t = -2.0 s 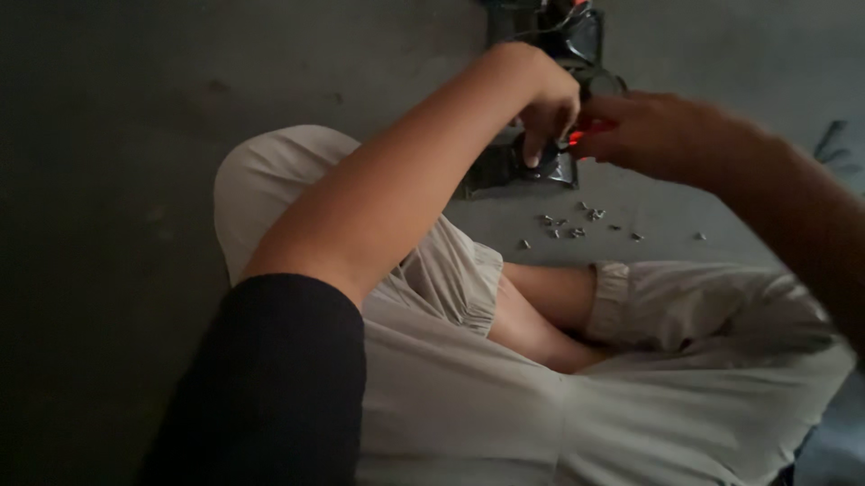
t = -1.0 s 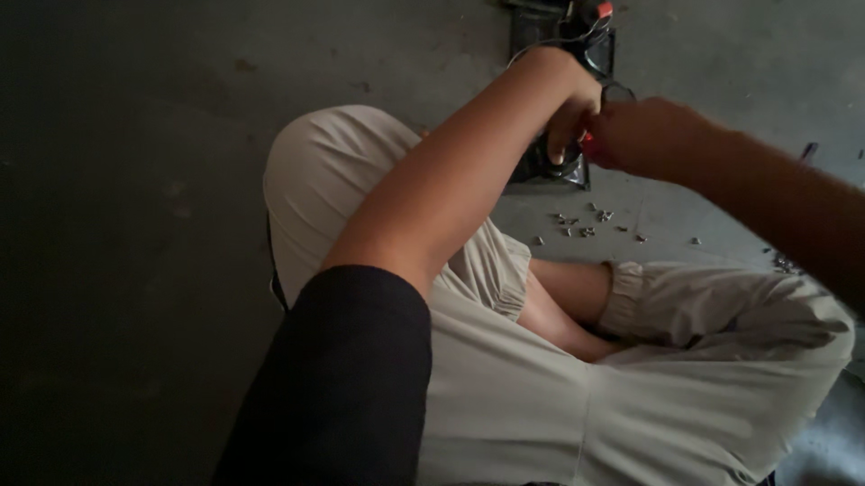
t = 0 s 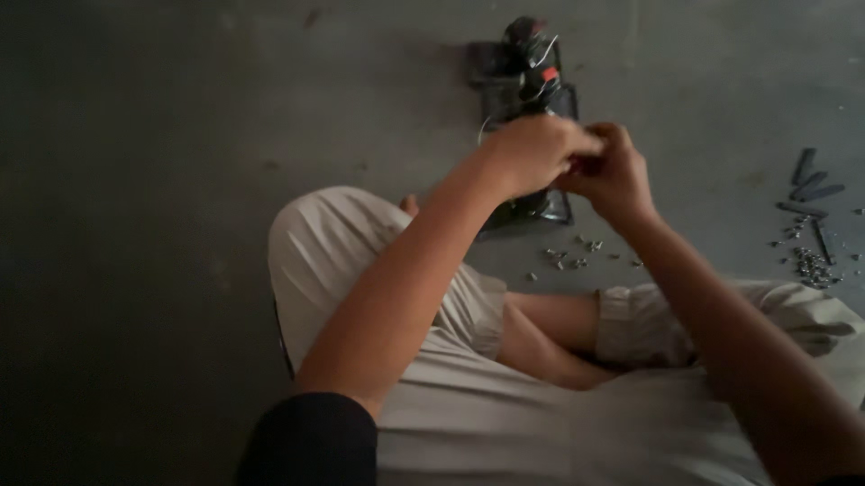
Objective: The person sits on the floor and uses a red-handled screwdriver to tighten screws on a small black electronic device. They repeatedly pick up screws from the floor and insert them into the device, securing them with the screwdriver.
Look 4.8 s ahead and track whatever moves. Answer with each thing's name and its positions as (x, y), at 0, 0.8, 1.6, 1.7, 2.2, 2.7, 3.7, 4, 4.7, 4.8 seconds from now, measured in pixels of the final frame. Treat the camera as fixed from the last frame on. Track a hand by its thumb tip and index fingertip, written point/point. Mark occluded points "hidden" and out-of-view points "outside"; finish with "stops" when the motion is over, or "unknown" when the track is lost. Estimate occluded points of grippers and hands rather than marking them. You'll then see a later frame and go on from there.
red-handled screwdriver: (581, 162) (541, 180) (541, 190) (546, 189) (615, 159) (586, 168) (562, 166) (556, 169) stops
left hand: (573, 161)/(601, 141) (538, 171)/(562, 159) (549, 167)/(547, 166) (549, 167)/(559, 164) (515, 216)/(520, 175) (501, 221)/(520, 181) (537, 185)/(552, 148) (544, 179)/(583, 153) (546, 166)/(583, 144) (542, 182)/(569, 156)
right hand: (558, 175)/(586, 135) (552, 184)/(547, 161) (554, 188)/(552, 169) (557, 184)/(551, 168) (589, 169)/(621, 140) (565, 178)/(592, 152) (546, 186)/(563, 148) (555, 186)/(571, 157) (560, 184)/(564, 156) (559, 185)/(560, 154)

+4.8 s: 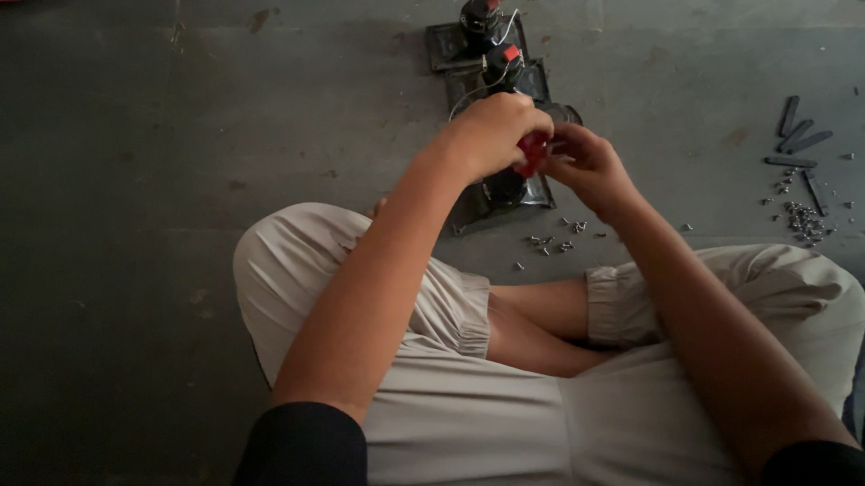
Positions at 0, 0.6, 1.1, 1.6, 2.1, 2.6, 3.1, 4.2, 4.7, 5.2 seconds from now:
left hand: (521, 164)/(545, 134) (534, 173)/(561, 127) (544, 160)/(530, 132) (527, 158)/(534, 137) (532, 154)/(550, 146) (539, 167)/(570, 136) (526, 153)/(556, 128) (528, 163)/(531, 133) (544, 163)/(537, 135) (542, 148)/(549, 139)

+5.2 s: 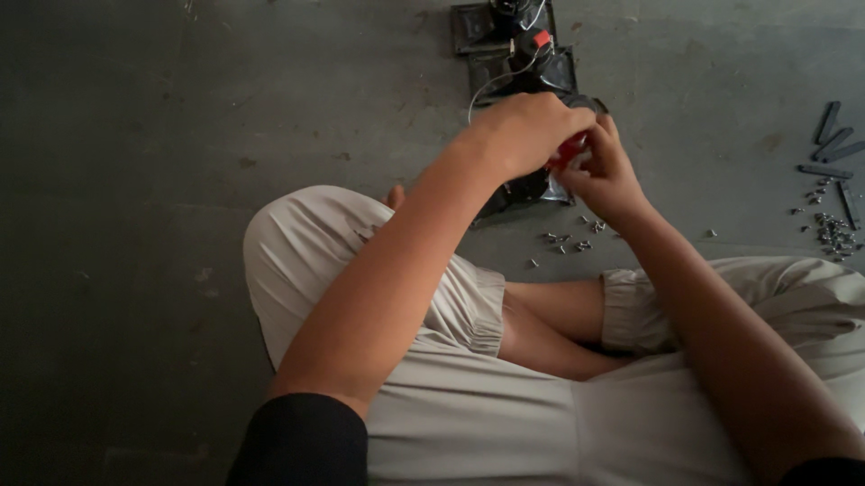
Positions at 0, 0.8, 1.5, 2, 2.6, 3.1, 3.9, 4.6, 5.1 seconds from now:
red-handled screwdriver: (569, 149) (570, 147) (571, 143) (560, 147) (567, 137) (565, 142) (565, 160) (553, 118) (498, 76)
left hand: (565, 141)/(573, 133) (574, 172)/(560, 125) (564, 161)/(563, 127) (547, 167)/(553, 133) (569, 158)/(563, 106) (558, 157)/(570, 127) (546, 167)/(585, 143) (538, 130)/(551, 98) (482, 67)/(490, 54)
right hand: (557, 171)/(564, 131) (544, 172)/(563, 131) (540, 173)/(563, 133) (549, 170)/(564, 136) (553, 164)/(573, 129) (539, 174)/(556, 134) (541, 176)/(552, 147) (545, 172)/(557, 140) (560, 180)/(559, 163)

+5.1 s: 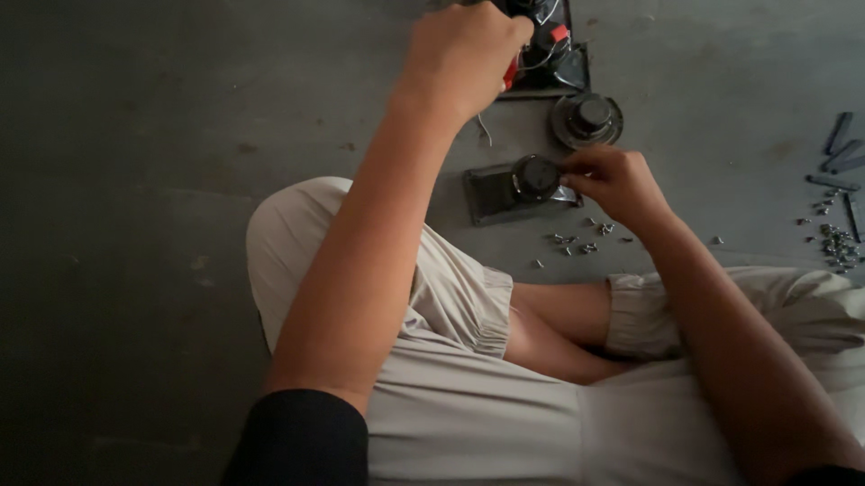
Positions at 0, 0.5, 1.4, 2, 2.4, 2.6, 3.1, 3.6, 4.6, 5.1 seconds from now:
red-handled screwdriver: (511, 72) (517, 89) (524, 89) (542, 106) (540, 118) (543, 121) (544, 121) (545, 122) (648, 151) (698, 164)
small metal screw: (562, 170) (561, 170) hidden hidden (588, 218) (588, 219) (589, 218) hidden hidden hidden
left hand: (495, 60)/(503, 48) (501, 73)/(513, 67) (508, 85)/(520, 67) (529, 114)/(539, 86) (529, 127)/(538, 103) (530, 131)/(541, 104) (532, 132)/(543, 105) (529, 131)/(544, 108) (601, 135)/(622, 111) (522, 203)/(522, 158)
right hand: (566, 180)/(565, 163) (565, 175)/(567, 164) (612, 198)/(616, 189) (622, 203)/(611, 187) (607, 216)/(587, 208) (603, 215)/(589, 209) (603, 216)/(592, 208) (596, 215)/(591, 208) (583, 156)/(595, 135) (672, 171)/(722, 127)

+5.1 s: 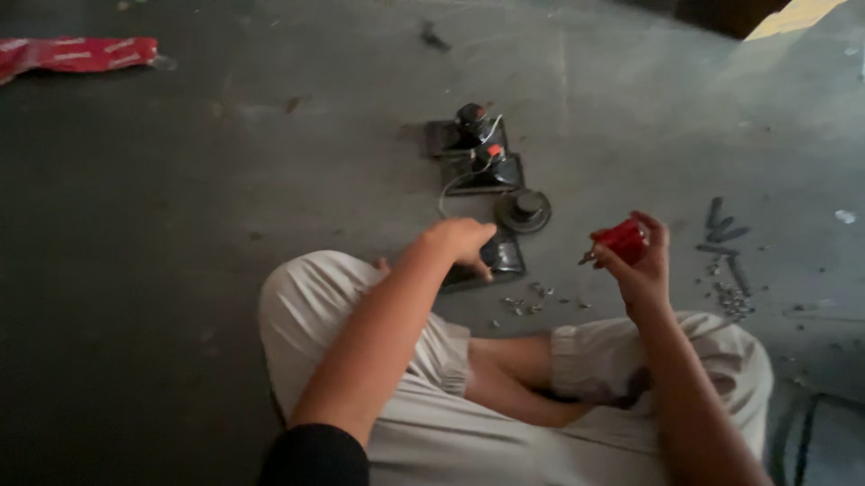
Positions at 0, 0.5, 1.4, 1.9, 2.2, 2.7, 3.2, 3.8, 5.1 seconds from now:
red-handled screwdriver: (619, 242) (653, 215) (565, 237) (546, 251) (550, 257) (527, 260) (519, 257) (523, 254) (509, 258)
left hand: (486, 278)/(485, 240) (472, 268)/(484, 224) (467, 264)/(486, 229) (480, 269)/(512, 234) (479, 270)/(509, 240) (498, 245)/(501, 245) (517, 226)/(508, 245) (507, 246)/(505, 242) (479, 269)/(502, 240)
right hand: (600, 247)/(631, 213) (637, 207)/(670, 195) (553, 227)/(572, 221) (532, 256)/(551, 232) (538, 262)/(558, 234) (519, 276)/(524, 247) (508, 268)/(511, 248) (507, 261)/(526, 239) (511, 273)/(503, 229)

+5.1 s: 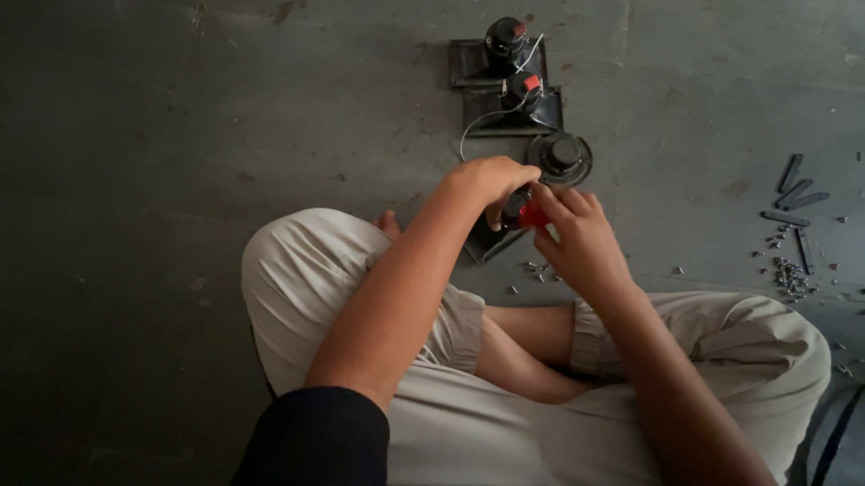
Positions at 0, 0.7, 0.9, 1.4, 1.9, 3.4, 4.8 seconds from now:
red-handled screwdriver: (535, 213) (540, 202) (550, 200) (548, 198) (547, 192) (543, 201) (534, 186)
left hand: (498, 219)/(527, 187) (528, 183)/(520, 193) (488, 222)/(524, 184) (488, 224)/(526, 183) (496, 215)/(527, 156) (531, 199)/(557, 187) (531, 203)/(557, 168)
right hand: (536, 230)/(532, 179) (529, 217)/(545, 177) (542, 213)/(562, 176) (549, 208)/(555, 165) (543, 192)/(570, 159) (533, 220)/(551, 159) (537, 209)/(550, 166)

